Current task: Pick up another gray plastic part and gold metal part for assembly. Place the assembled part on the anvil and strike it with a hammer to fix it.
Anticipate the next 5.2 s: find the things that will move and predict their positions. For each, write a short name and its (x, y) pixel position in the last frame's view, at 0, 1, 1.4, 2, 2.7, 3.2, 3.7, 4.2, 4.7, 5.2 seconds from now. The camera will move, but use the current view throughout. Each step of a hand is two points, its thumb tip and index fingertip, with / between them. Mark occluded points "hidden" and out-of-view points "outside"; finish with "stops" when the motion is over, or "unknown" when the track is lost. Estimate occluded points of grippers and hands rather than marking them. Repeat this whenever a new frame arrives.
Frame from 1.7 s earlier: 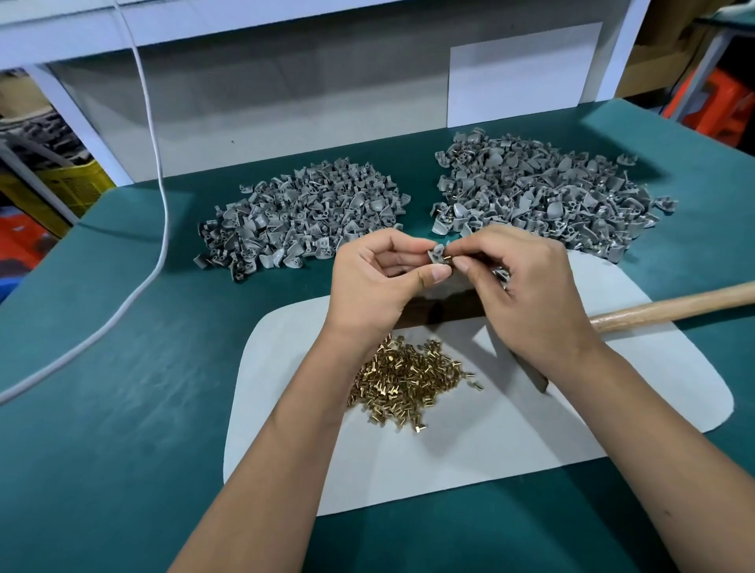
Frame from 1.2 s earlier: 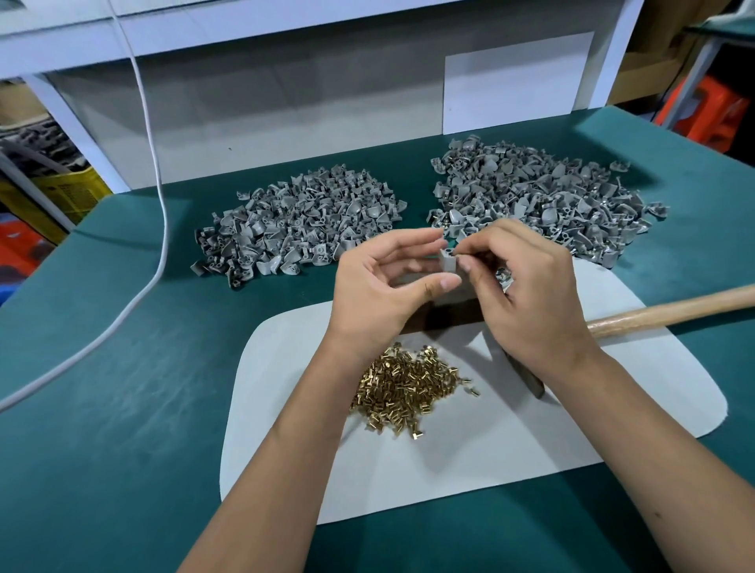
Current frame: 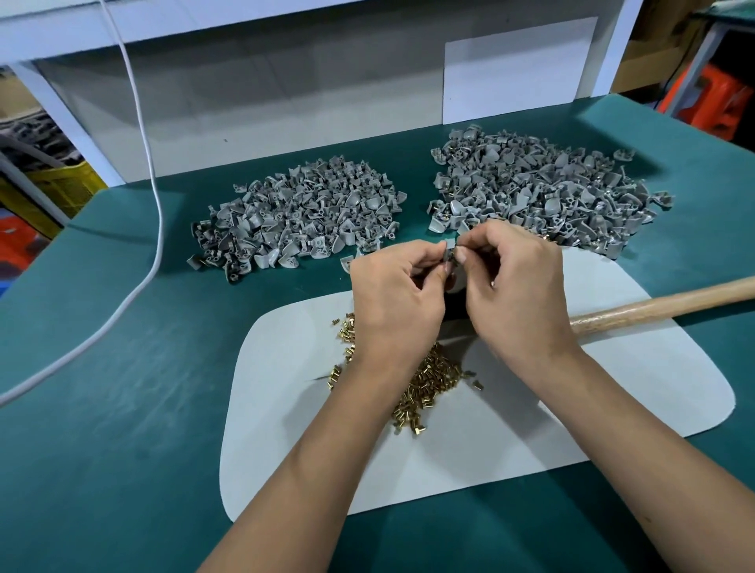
hammer with wooden handle: (625, 315) (550, 281) (466, 223) (445, 231) (446, 233) (441, 230) (453, 233) (694, 287) (617, 308) (617, 308)
gray plastic part: (449, 252) (426, 272) (427, 270) (423, 276) (423, 273) (423, 276) (425, 270) (428, 272) (431, 271) hidden
left hand: (444, 267)/(453, 247) (421, 275)/(417, 257) (418, 278)/(416, 275) (418, 278)/(416, 273) (416, 280)/(416, 274) (415, 280)/(416, 275) (416, 278)/(416, 273) (414, 274)/(423, 277) (418, 264)/(424, 271) (330, 277)/(358, 247)
right hand: (468, 251)/(464, 252) (530, 292)/(532, 288) (459, 227)/(476, 256) (442, 240)/(459, 254) (445, 231)/(465, 248) (438, 232)/(457, 246) (454, 232)/(474, 249) (518, 352)/(515, 335) (424, 277)/(425, 267) (437, 240)/(483, 247)

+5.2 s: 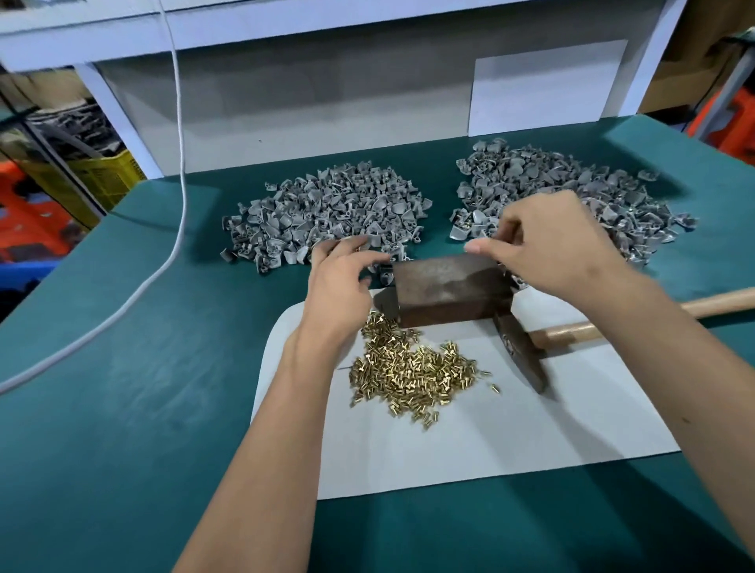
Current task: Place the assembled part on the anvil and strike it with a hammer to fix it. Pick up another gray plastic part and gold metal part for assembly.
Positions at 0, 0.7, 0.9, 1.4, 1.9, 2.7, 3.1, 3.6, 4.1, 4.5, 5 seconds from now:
hammer with wooden handle: (584, 331) (584, 331) (584, 331) (584, 331) (584, 331) (584, 331) (584, 331) (584, 331) (584, 331) (584, 331) (565, 335)
gray plastic part: hidden (379, 286) (376, 279) (411, 244) (457, 265) (460, 269) (454, 262) (455, 253) (455, 261) (458, 265) (449, 276)
small gold metal part: hidden hidden hidden hidden hidden hidden (461, 265) (461, 260) (455, 265) (451, 269) (446, 273)
left hand: (356, 276)/(384, 249) (375, 288)/(379, 278) (375, 275)/(374, 275) (411, 251)/(419, 235) (462, 286)/(455, 245) (464, 291)/(458, 262) (462, 284)/(448, 249) (450, 269)/(451, 245) (457, 285)/(457, 254) (460, 287)/(459, 258) (443, 279)/(442, 268)
right hand: (462, 246)/(505, 255) (356, 401)/(346, 398) (362, 387)/(354, 394) (463, 261)/(452, 256) (469, 267)/(483, 240) (477, 275)/(478, 269) (469, 265)/(466, 246) (474, 257)/(470, 254) (470, 267)/(467, 265) (471, 268)/(466, 265) (550, 368)/(542, 336)

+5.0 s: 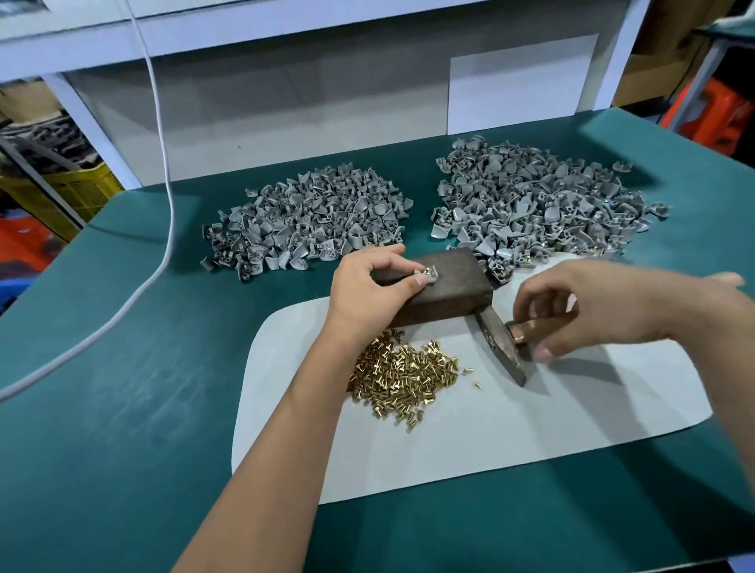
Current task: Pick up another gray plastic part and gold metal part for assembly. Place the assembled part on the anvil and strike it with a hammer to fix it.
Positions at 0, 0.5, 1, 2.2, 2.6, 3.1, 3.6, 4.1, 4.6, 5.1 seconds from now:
hammer with wooden handle: (543, 327) (502, 234) (452, 235) (450, 205) (439, 241) (449, 236) (654, 277) (573, 314) stops
left hand: (423, 278)/(422, 267) (422, 285)/(418, 279) (422, 281)/(420, 276) (418, 281)/(415, 275) (421, 279)/(418, 273) (418, 283)/(417, 278) (416, 275)/(422, 274) (423, 269)/(429, 271) (316, 245)/(326, 242) (334, 282)/(335, 266)
right hand: (532, 361)/(523, 330) (491, 248)/(492, 259) (448, 245)/(467, 260) (444, 214)/(458, 223) (437, 244)/(459, 253) (447, 238)/(464, 255) (510, 344)/(506, 327) (426, 274)/(425, 264) (419, 226)/(429, 225) (352, 262)/(343, 255)

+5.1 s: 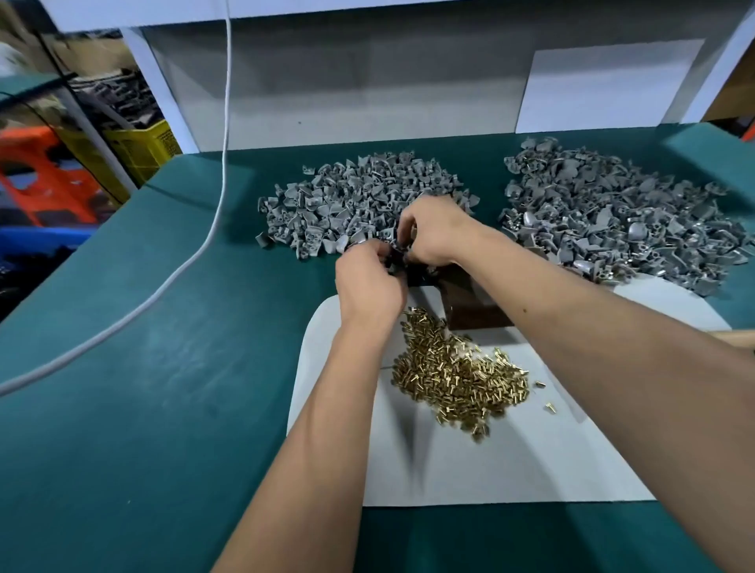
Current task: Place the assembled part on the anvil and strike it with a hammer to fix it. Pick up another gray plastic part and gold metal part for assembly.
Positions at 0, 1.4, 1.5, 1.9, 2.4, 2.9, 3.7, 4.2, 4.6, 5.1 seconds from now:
gray plastic part: hidden hidden hidden (381, 241) (404, 233) (487, 255) (503, 268) (499, 274) (494, 268) (511, 262)
left hand: (394, 273)/(396, 257) (389, 273)/(398, 265) (390, 262)/(395, 259) (397, 236)/(379, 234) (427, 235)/(407, 224) (505, 277)/(487, 243) (512, 292)/(506, 253) (514, 295)/(505, 265) (511, 293)/(495, 258) (518, 290)/(499, 249)
right hand: (413, 254)/(404, 246) (405, 299)/(402, 297) (406, 329)/(402, 325) (390, 385)/(385, 379) (415, 341)/(421, 345) (522, 264)/(512, 253) (517, 272)/(523, 256) (523, 283)/(526, 280) (511, 277)/(512, 261) (527, 261)/(525, 260)

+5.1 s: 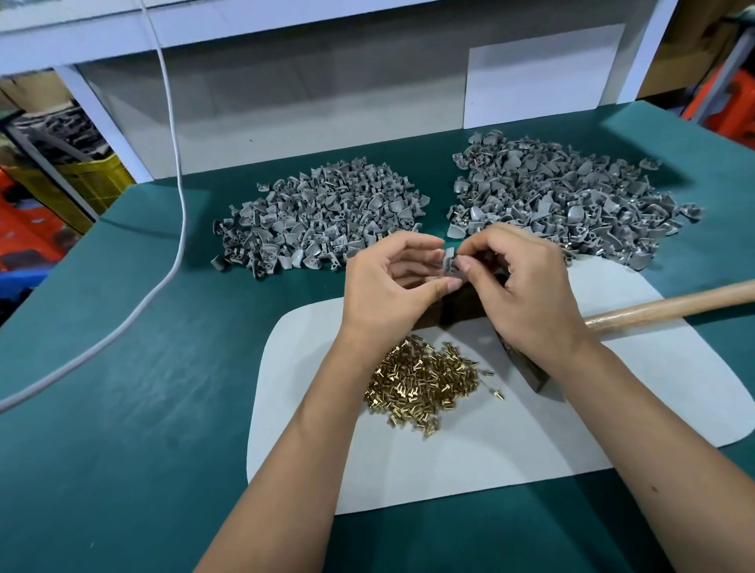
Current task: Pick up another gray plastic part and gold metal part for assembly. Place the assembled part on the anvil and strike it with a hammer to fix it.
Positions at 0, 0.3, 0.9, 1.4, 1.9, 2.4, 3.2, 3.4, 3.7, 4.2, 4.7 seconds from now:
hammer with wooden handle: (631, 315) (631, 315) (631, 315) (631, 315) (538, 260) (460, 238) (467, 239) (459, 243) (465, 219) (461, 234) (489, 239)
gray plastic part: (449, 261) (450, 262) (451, 265) (441, 261) (438, 277) stops
left hand: (459, 287)/(438, 250) (453, 283)/(447, 260) (458, 284)/(452, 266) (435, 263)/(438, 249) (425, 284)/(427, 278) stops
right hand: (464, 258)/(462, 258) (467, 259)/(462, 259) (466, 262)/(460, 263) (514, 315)/(523, 311) (526, 278)/(527, 289) (458, 233)/(469, 247) (466, 234)/(481, 249) (458, 241)/(469, 248) (460, 226)/(472, 233) (461, 226)/(473, 234) (481, 251)/(499, 266)

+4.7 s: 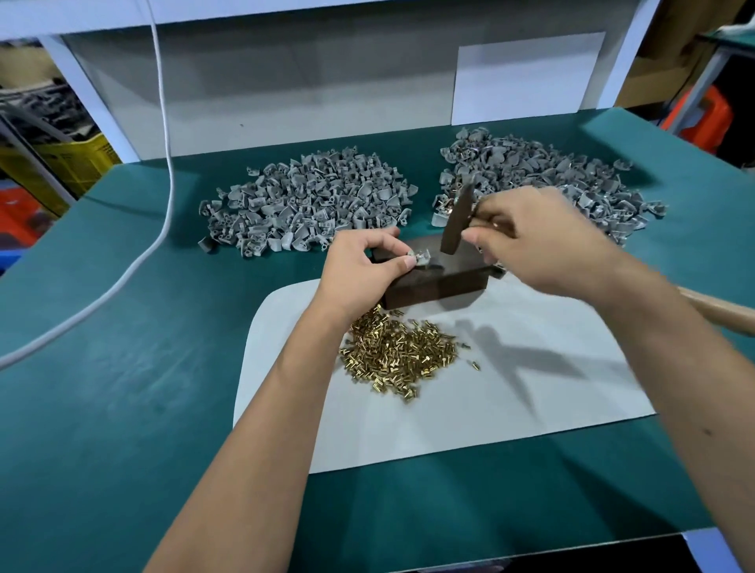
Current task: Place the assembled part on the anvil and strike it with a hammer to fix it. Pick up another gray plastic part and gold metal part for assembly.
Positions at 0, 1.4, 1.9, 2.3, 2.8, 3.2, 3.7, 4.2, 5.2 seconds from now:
hammer with wooden handle: (470, 220) (588, 293) stops
gray plastic part: hidden hidden hidden hidden hidden hidden hidden (384, 227) (433, 239)
left hand: (411, 265)/(415, 259) (403, 242)/(409, 239) (398, 236)/(408, 240) (307, 261)/(326, 241) (315, 267)/(312, 250) (315, 272)/(312, 271) (315, 270)/(311, 256) (392, 231)/(386, 228) (430, 252)/(425, 244)
right hand: (462, 231)/(478, 246) (491, 225)/(491, 200) (502, 220)/(504, 192) (458, 227)/(456, 214) (363, 275)/(354, 266) (368, 275)/(352, 273) (364, 260)/(343, 276) (455, 241)/(446, 238) (445, 236)/(440, 232)

